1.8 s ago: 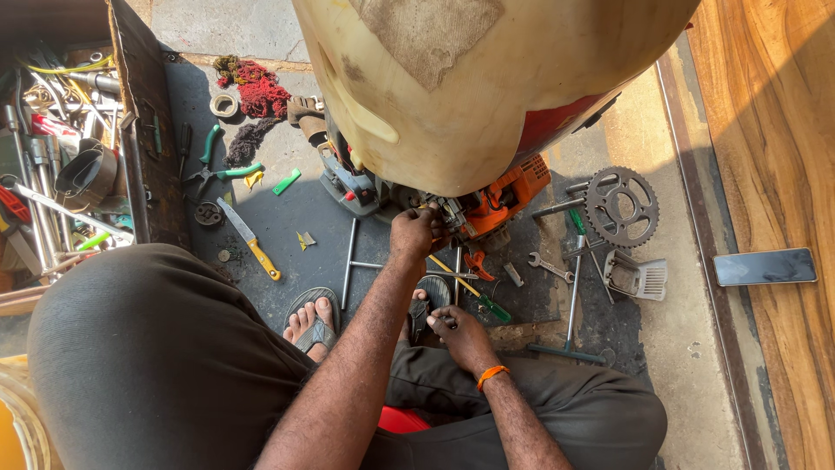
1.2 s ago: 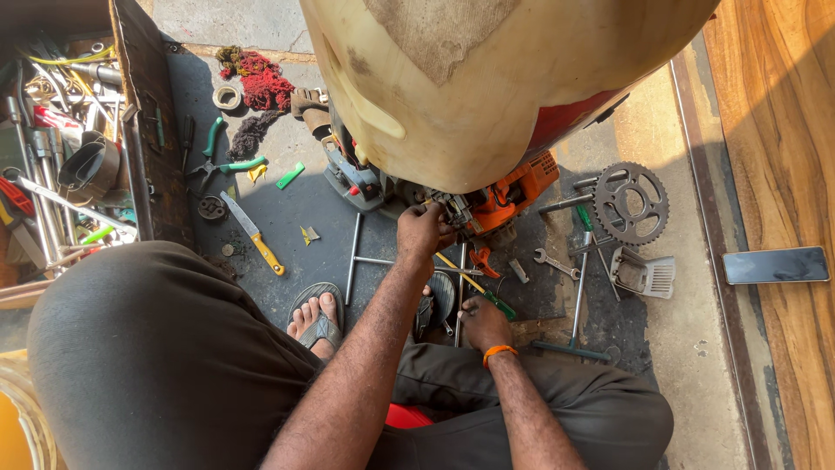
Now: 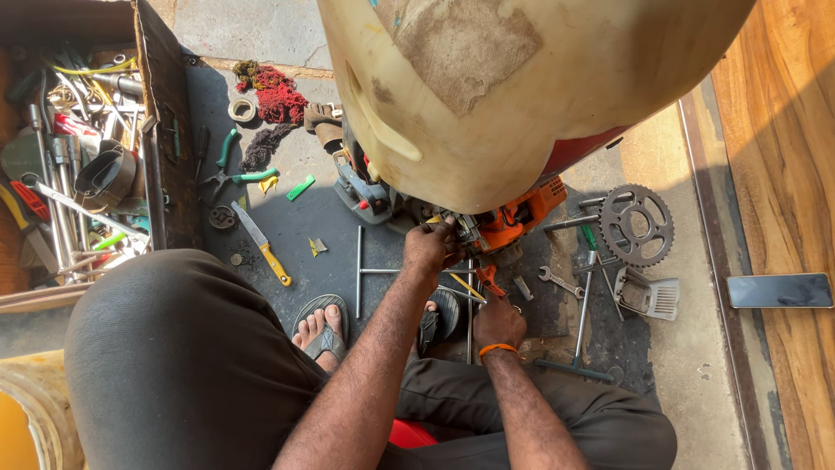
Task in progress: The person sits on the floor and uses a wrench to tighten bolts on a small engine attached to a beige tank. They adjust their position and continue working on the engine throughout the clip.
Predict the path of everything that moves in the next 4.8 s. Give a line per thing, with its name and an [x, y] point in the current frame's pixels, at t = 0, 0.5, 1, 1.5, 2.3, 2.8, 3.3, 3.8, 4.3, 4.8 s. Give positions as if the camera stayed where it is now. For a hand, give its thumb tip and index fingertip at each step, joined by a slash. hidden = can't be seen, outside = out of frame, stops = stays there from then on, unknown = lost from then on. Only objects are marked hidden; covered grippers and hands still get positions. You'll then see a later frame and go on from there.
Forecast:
silver double-ended ring wrench: [470, 296] [499, 327] [520, 336] [485, 322] [467, 324] [508, 350] [484, 351] [477, 349] stops
left hand: [450, 219]/[450, 231] [448, 211]/[450, 223] [449, 216]/[447, 219] [445, 210]/[444, 220] [449, 210]/[450, 221] [450, 208]/[450, 223] [452, 208]/[453, 211] [452, 205]/[453, 211] [448, 211]/[452, 222] [448, 209]/[448, 223]
right hand: [487, 307]/[492, 301] [526, 338]/[528, 346] [570, 333]/[569, 323] [529, 330]/[524, 325] [473, 362]/[467, 333] [525, 336]/[510, 327] [491, 329]/[472, 331] [479, 326]/[463, 329] stops

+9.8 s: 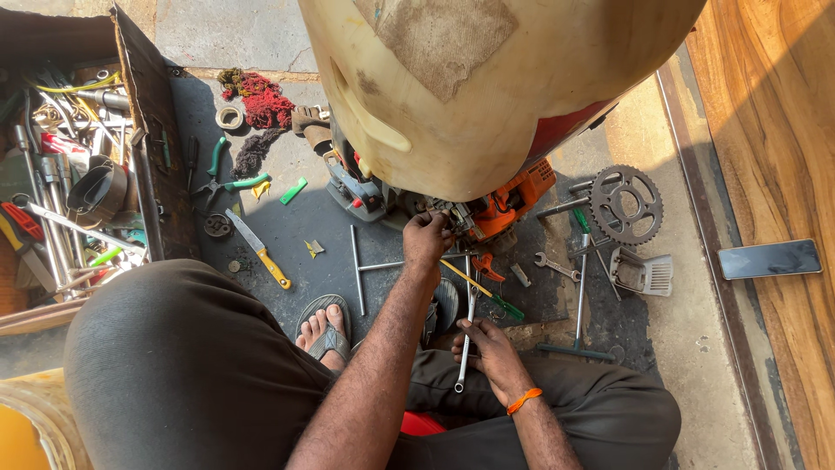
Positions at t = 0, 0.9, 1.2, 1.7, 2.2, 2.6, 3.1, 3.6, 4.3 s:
silver double-ended ring wrench: [467, 339] [465, 339] [465, 339] [459, 337] [457, 335] [459, 335] [464, 333] [479, 265] [504, 244]
left hand: [445, 209]/[443, 215] [443, 207]/[444, 218] [444, 210]/[444, 212] [447, 216]/[448, 229] [450, 223]/[439, 218] [448, 217]/[447, 227] [456, 222]/[444, 217] [447, 217]/[451, 226] [467, 215]/[472, 226]
right hand: [466, 320]/[458, 328] [462, 321]/[457, 331] [462, 320]/[457, 330] [457, 317]/[451, 330] [454, 316]/[449, 329] [455, 316]/[451, 329] [465, 319]/[455, 319] [480, 271]/[483, 259] [498, 248]/[508, 247]

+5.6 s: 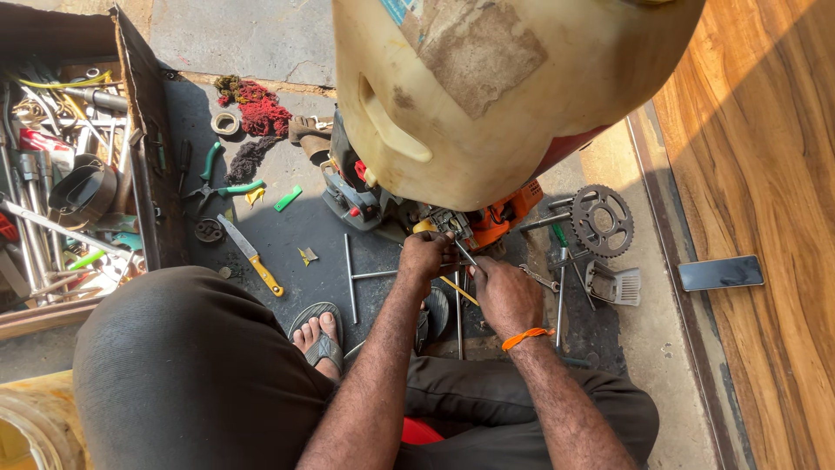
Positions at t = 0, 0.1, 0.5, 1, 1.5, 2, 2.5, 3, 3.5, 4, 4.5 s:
silver double-ended ring wrench: [479, 268] [482, 267] [465, 269] [463, 278] [481, 268] [457, 267] [468, 279] [478, 271] [457, 262] [476, 274] [465, 276]
right hand: [475, 269]/[479, 268] [478, 267]/[483, 269] [465, 285]/[468, 277] [464, 285]/[464, 279] [477, 269]/[484, 271] [442, 272]/[447, 268] [469, 284]/[475, 285] [478, 274]/[483, 276] [446, 273]/[451, 271] [473, 277]/[476, 271] [464, 283]/[471, 283]

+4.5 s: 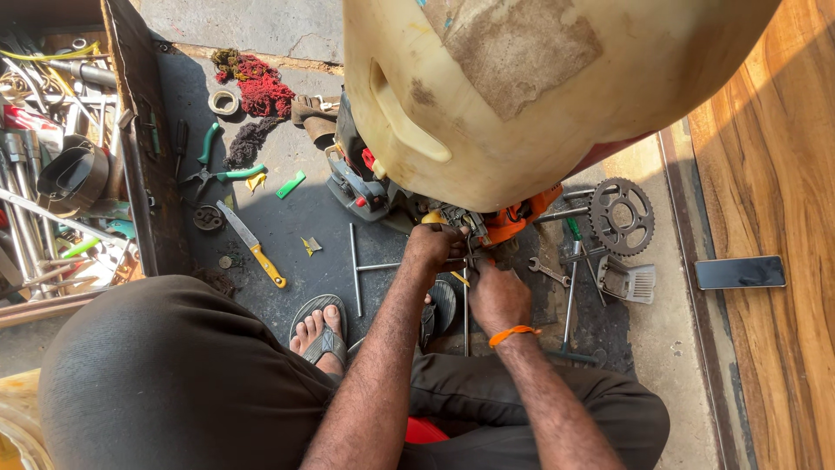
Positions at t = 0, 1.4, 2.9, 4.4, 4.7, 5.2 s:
silver double-ended ring wrench: [474, 266] [494, 256] [487, 261] [479, 267] [463, 261] [455, 268]
left hand: [468, 227]/[466, 235] [462, 226]/[468, 238] [462, 221]/[462, 237] [463, 227]/[456, 238] [464, 235]/[453, 239] [448, 224]/[444, 234]
right hand: [472, 274]/[479, 274] [491, 259]/[500, 262] [490, 268]/[495, 268] [481, 281]/[484, 279] [451, 269]/[453, 272] [454, 288]/[456, 285]

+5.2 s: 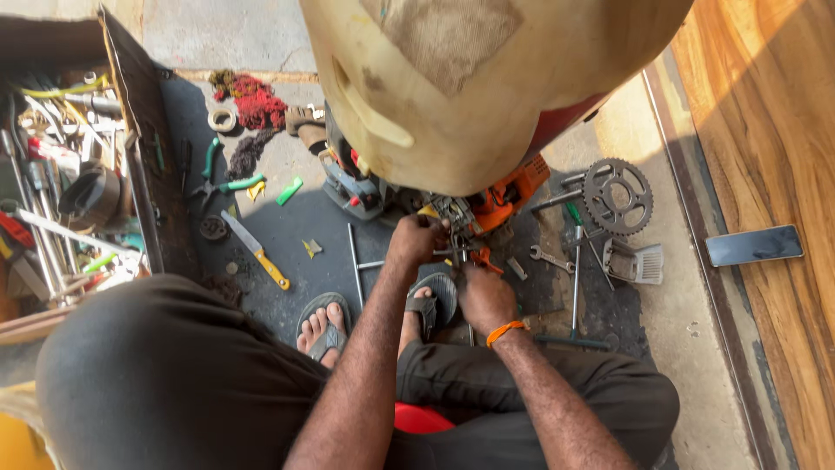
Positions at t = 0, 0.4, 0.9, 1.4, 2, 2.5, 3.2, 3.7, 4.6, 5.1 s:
silver double-ended ring wrench: [458, 264] [468, 253] [481, 251] [465, 263] [456, 263] [450, 263] [478, 252] [461, 262] [469, 256] [483, 249]
left hand: [446, 221]/[444, 231] [443, 217]/[442, 231] [450, 220]/[453, 231] [461, 232]/[448, 242] [455, 223]/[441, 218] [426, 212]/[425, 216] [444, 207]/[446, 216] [451, 217]/[443, 220] [440, 204]/[439, 217] [445, 207]/[451, 222]
right hand: [458, 283]/[460, 280] [471, 262]/[472, 261] [480, 256]/[488, 257] [457, 267]/[465, 260] [421, 271]/[435, 249] [450, 272]/[453, 264] [481, 263]/[486, 248] [459, 278]/[469, 276] [475, 271]/[477, 261] [488, 254]/[488, 244]

